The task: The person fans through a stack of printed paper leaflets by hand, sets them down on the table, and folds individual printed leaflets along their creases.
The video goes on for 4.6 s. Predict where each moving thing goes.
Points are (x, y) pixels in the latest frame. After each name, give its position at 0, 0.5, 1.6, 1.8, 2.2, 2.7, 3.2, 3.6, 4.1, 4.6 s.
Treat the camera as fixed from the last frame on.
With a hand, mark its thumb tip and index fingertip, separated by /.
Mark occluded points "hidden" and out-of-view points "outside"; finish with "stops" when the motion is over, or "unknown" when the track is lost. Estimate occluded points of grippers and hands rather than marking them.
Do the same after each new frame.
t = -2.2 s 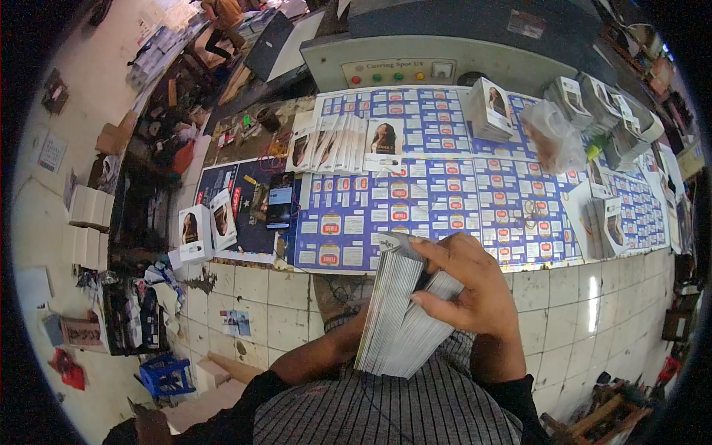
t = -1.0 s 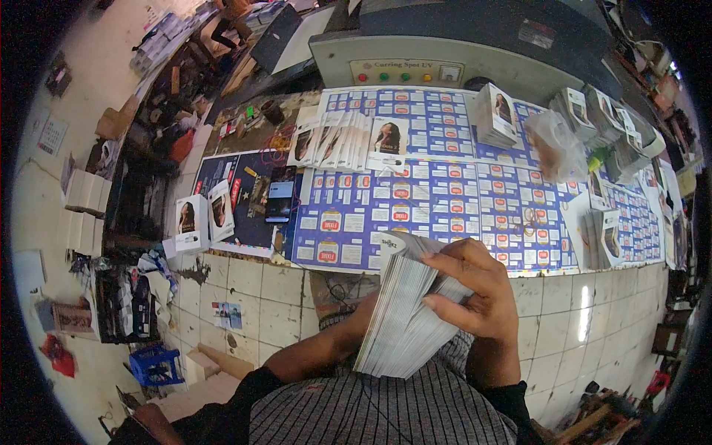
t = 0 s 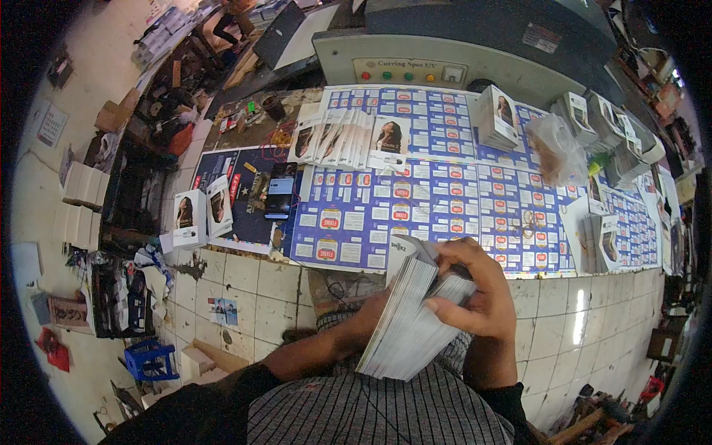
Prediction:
stack of printed leaflets: (405, 311) (406, 311) (404, 311) (404, 311) (405, 311) (405, 312) (407, 322) (389, 247) (373, 229) (363, 212)
left hand: (419, 298)/(429, 275) (424, 298)/(432, 272) (429, 311)/(434, 274) (421, 298)/(428, 274) (423, 311)/(428, 273) (423, 316)/(427, 280) (429, 315)/(440, 285) (379, 222)/(396, 223) (364, 211)/(358, 220) (359, 211)/(352, 227)
right hand: (431, 307)/(436, 256) (430, 306)/(429, 252) (432, 307)/(431, 257) (431, 306)/(430, 256) (429, 303)/(428, 256) (431, 304)/(433, 263) (437, 306)/(443, 277) (387, 243)/(409, 219) (381, 215)/(393, 215) (410, 212)/(408, 205)

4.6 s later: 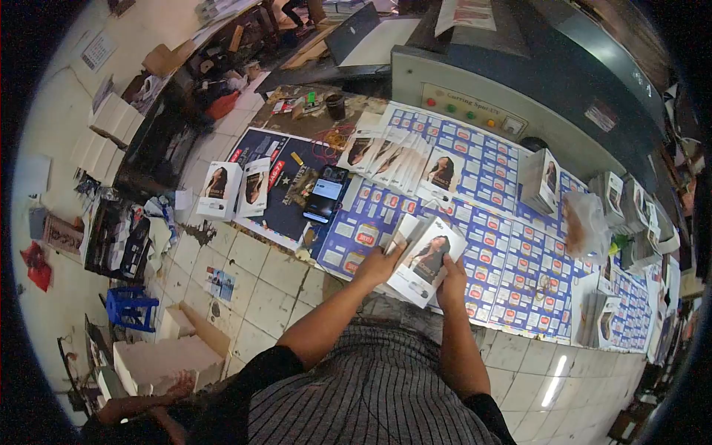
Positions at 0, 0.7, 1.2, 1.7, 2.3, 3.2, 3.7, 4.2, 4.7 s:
stack of printed leaflets: (402, 238) (423, 265) (432, 256) (412, 254) (414, 255) (421, 265) (429, 259) (430, 253) (439, 268)
thin stack of printed leaflets: (429, 260) (483, 274) (482, 265) (535, 271) (533, 286) (544, 284) stops
left hand: (401, 238)/(385, 248) (405, 245)/(383, 252) (404, 247)/(382, 252) (390, 257)/(383, 251) (389, 254)/(383, 252) (408, 268)/(404, 244) (413, 282)/(406, 239) (417, 269)/(404, 233) (435, 262)/(425, 247)
right hand: (447, 252)/(445, 243) (504, 262)/(494, 248) (505, 250)/(490, 230) (547, 269)/(540, 256) (552, 263)/(568, 259) (423, 271)/(445, 244) (423, 284)/(461, 243) (429, 272)/(444, 251) (455, 260)/(457, 254)

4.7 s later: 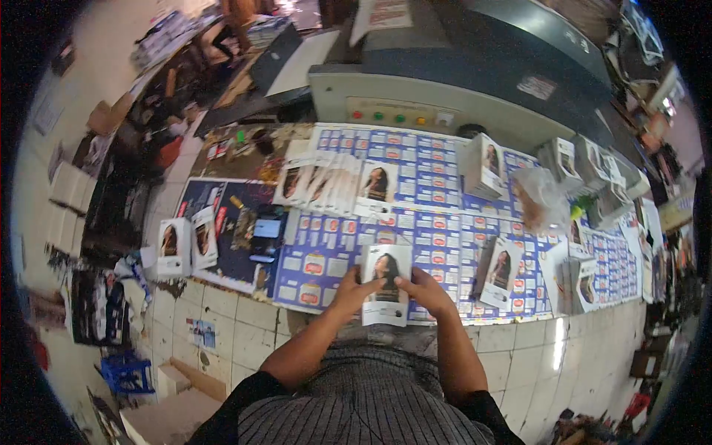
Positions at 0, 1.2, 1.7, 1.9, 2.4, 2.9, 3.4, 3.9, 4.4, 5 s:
stack of printed leaflets: (386, 284) (368, 276) (333, 254) (331, 251) (338, 253) stops
stack of printed leaflets: (485, 166) (471, 174) (469, 186) (470, 194) (423, 273) (418, 288) (413, 283) (358, 313) (358, 343) (365, 356)
left hand: (382, 278)/(372, 264) (364, 272)/(354, 264) (334, 251)/(320, 245) (330, 245)/(309, 239) (417, 288)/(390, 244) (410, 306)/(388, 257) (408, 300)/(402, 282) (366, 310)/(381, 306) (357, 337)/(376, 327) (364, 339)/(387, 329)
right hand: (402, 271)/(406, 264) (463, 176)/(469, 179) (463, 186)/(468, 184) (464, 196)/(469, 187) (412, 298)/(427, 264) (416, 309)/(437, 273) (426, 310)/(438, 298) (367, 378)/(400, 342) (384, 400)/(427, 307) (383, 400)/(420, 317)

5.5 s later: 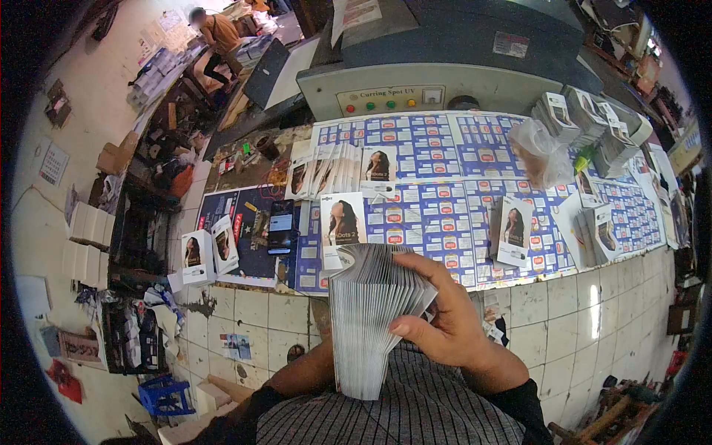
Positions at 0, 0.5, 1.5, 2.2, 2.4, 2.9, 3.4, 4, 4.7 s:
left hand: (375, 291)/(403, 285) (379, 273)/(411, 269) (383, 261)/(414, 257) (379, 266)/(411, 262) (384, 265)/(413, 260) (383, 262)/(412, 257) (387, 265)/(415, 258) (372, 278)/(402, 268) (382, 263)/(408, 254)
right hand: (389, 329)/(399, 254) (389, 320)/(408, 247) (424, 295)/(429, 258) (381, 324)/(422, 241) (383, 324)/(421, 241) (381, 318)/(414, 244) (381, 316)/(408, 256) (374, 332)/(406, 252) (371, 331)/(407, 293)

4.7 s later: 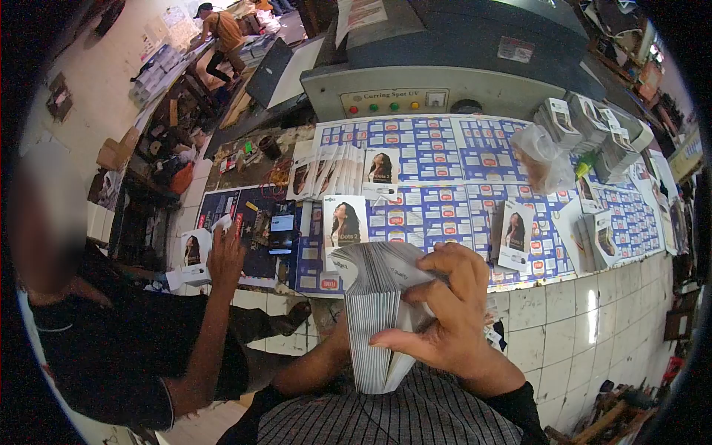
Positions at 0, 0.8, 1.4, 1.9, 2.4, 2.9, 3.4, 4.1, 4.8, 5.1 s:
stack of printed leaflets: (382, 310) (381, 310) (382, 310) (381, 310) (385, 310) (383, 310) (383, 310) (386, 310) (386, 331) (400, 352)
left hand: (387, 265)/(412, 257) (391, 269)/(408, 256) (389, 283)/(406, 266) (381, 279)/(402, 266) (401, 319)/(403, 291) (401, 317)/(401, 285) (400, 322)/(402, 280) (401, 321)/(403, 284) (301, 121)/(405, 192) (364, 101)/(486, 182)
right hand: (377, 334)/(414, 296) (389, 322)/(415, 300) (373, 344)/(414, 302) (378, 330)/(414, 297) (366, 347)/(408, 295) (371, 342)/(407, 299) (377, 332)/(411, 297) (376, 337)/(411, 298) (382, 329)/(408, 293) (379, 331)/(396, 284)

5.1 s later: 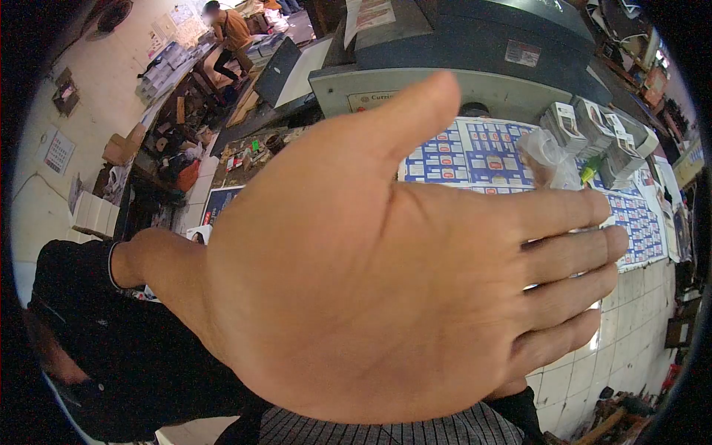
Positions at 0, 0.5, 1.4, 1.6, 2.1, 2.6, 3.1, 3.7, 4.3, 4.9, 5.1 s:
thin stack of printed leaflets: (519, 238) (519, 238) (519, 238) (519, 238) (519, 238) (519, 238) (519, 238) (516, 238) (497, 240) stops
stack of printed leaflets: (403, 349) (417, 375) (455, 350) (452, 347) (433, 328) (425, 314) (423, 310) (466, 238) (457, 198) stops
right hand: (384, 330)/(402, 283) (418, 326)/(439, 281) (473, 385)/(506, 354) (470, 378)/(500, 348) (457, 362)/(486, 326) (446, 337)/(472, 307) (441, 326)/(465, 299) (525, 224)/(542, 217) (507, 240)/(531, 233) (508, 241)/(525, 233) (510, 243)/(524, 232)

